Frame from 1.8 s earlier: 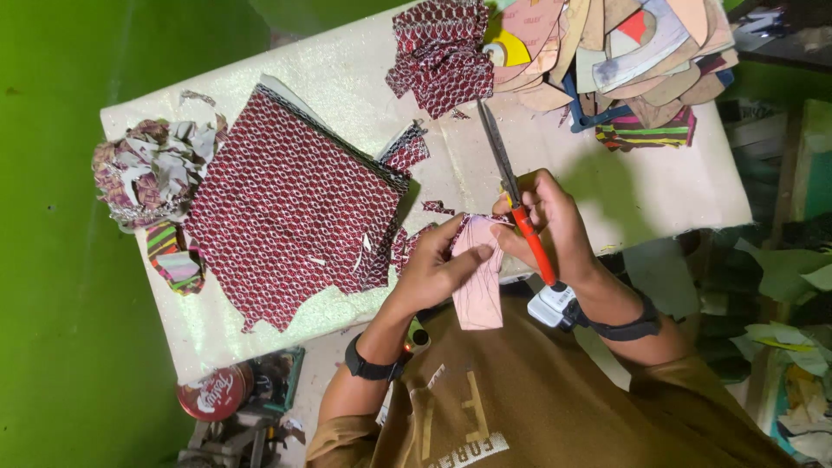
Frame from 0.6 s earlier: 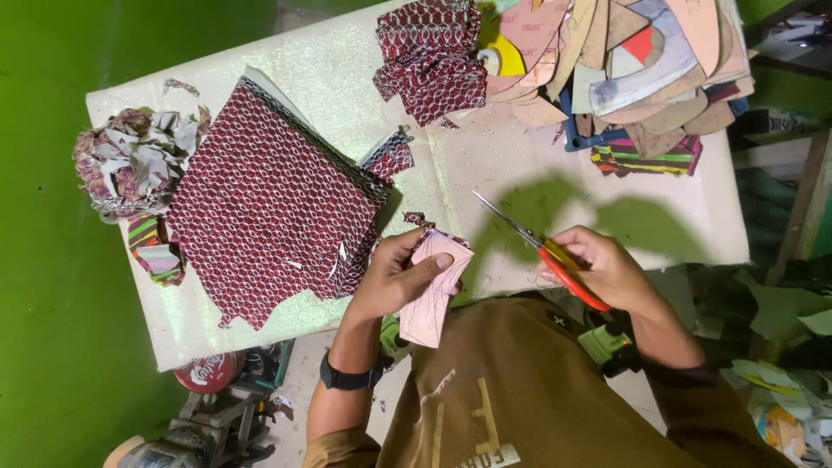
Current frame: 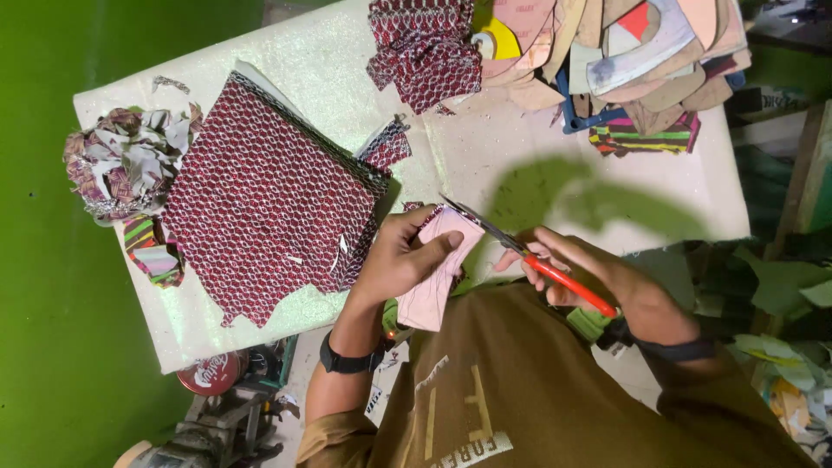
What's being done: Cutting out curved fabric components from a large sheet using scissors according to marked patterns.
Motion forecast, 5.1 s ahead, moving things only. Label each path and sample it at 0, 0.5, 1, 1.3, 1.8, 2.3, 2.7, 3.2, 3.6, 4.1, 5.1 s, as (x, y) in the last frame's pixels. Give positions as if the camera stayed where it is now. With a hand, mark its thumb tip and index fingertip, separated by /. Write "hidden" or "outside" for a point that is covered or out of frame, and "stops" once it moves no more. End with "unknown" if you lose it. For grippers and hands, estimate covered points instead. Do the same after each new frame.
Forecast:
orange-handled scissors: (515, 247) (491, 255) (485, 258) (484, 263) (478, 267) (484, 261) (479, 265) (479, 261) (498, 220) (464, 214) (512, 148)
pink pattern template with maroon fabric: (437, 269) (414, 279) (408, 284) (406, 288) (404, 290) (397, 292) (396, 295) (408, 301) (416, 302) (438, 295) (427, 215)
left hand: (458, 237)/(461, 237) (434, 247)/(430, 254) (428, 246)/(424, 258) (426, 252)/(422, 264) (424, 253)/(413, 267) (417, 253)/(414, 265) (418, 258)/(414, 272) (433, 268)/(433, 271) (440, 275)/(442, 274) (462, 271)/(464, 259) (437, 275)/(421, 203)
right hand: (544, 241)/(512, 270) (518, 241)/(495, 274) (510, 247)/(506, 282) (507, 293)/(508, 286) (516, 302)/(487, 300) (511, 254)/(516, 291) (520, 338)/(500, 277) (504, 330)/(504, 276) (495, 271)/(494, 235) (465, 257)/(472, 220) (480, 191)/(508, 159)

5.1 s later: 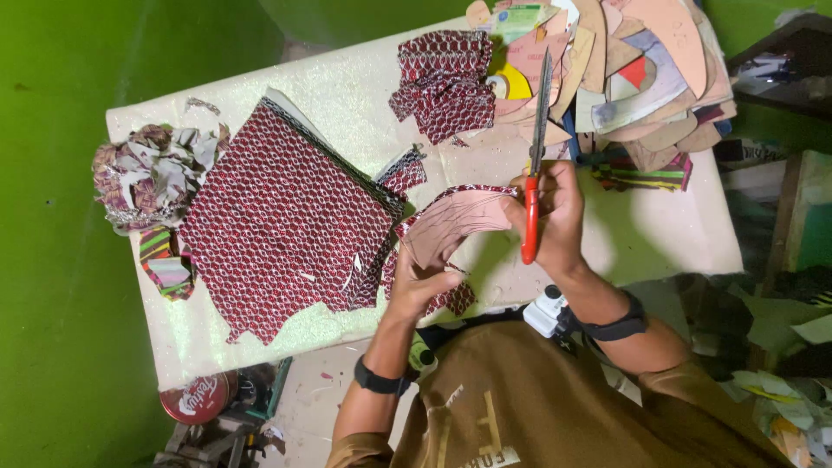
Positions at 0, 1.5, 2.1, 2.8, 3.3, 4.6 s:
orange-handled scissors: (534, 164) (522, 207) (512, 251) (505, 252) (498, 260) (500, 268)
pink pattern template with maroon fabric: (452, 221) (391, 199) (409, 189) (413, 200) (404, 213) (414, 230)
left hand: (461, 277)/(447, 210) (423, 211)/(399, 200) (442, 211)/(415, 214) (443, 221)/(421, 220) (435, 229)/(413, 217) (447, 248)/(434, 248)
right hand: (502, 202)/(530, 174) (526, 239)/(522, 225) (521, 275)/(504, 265) (513, 291)/(503, 265) (500, 294)/(514, 278) (500, 310)/(513, 282)

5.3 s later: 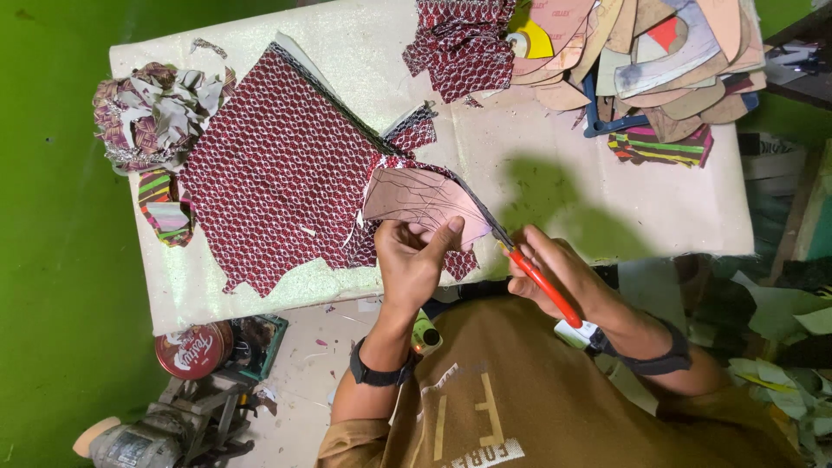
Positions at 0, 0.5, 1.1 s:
right hand: (501, 286)/(517, 256) (513, 277)/(520, 258) (518, 310)/(523, 264)

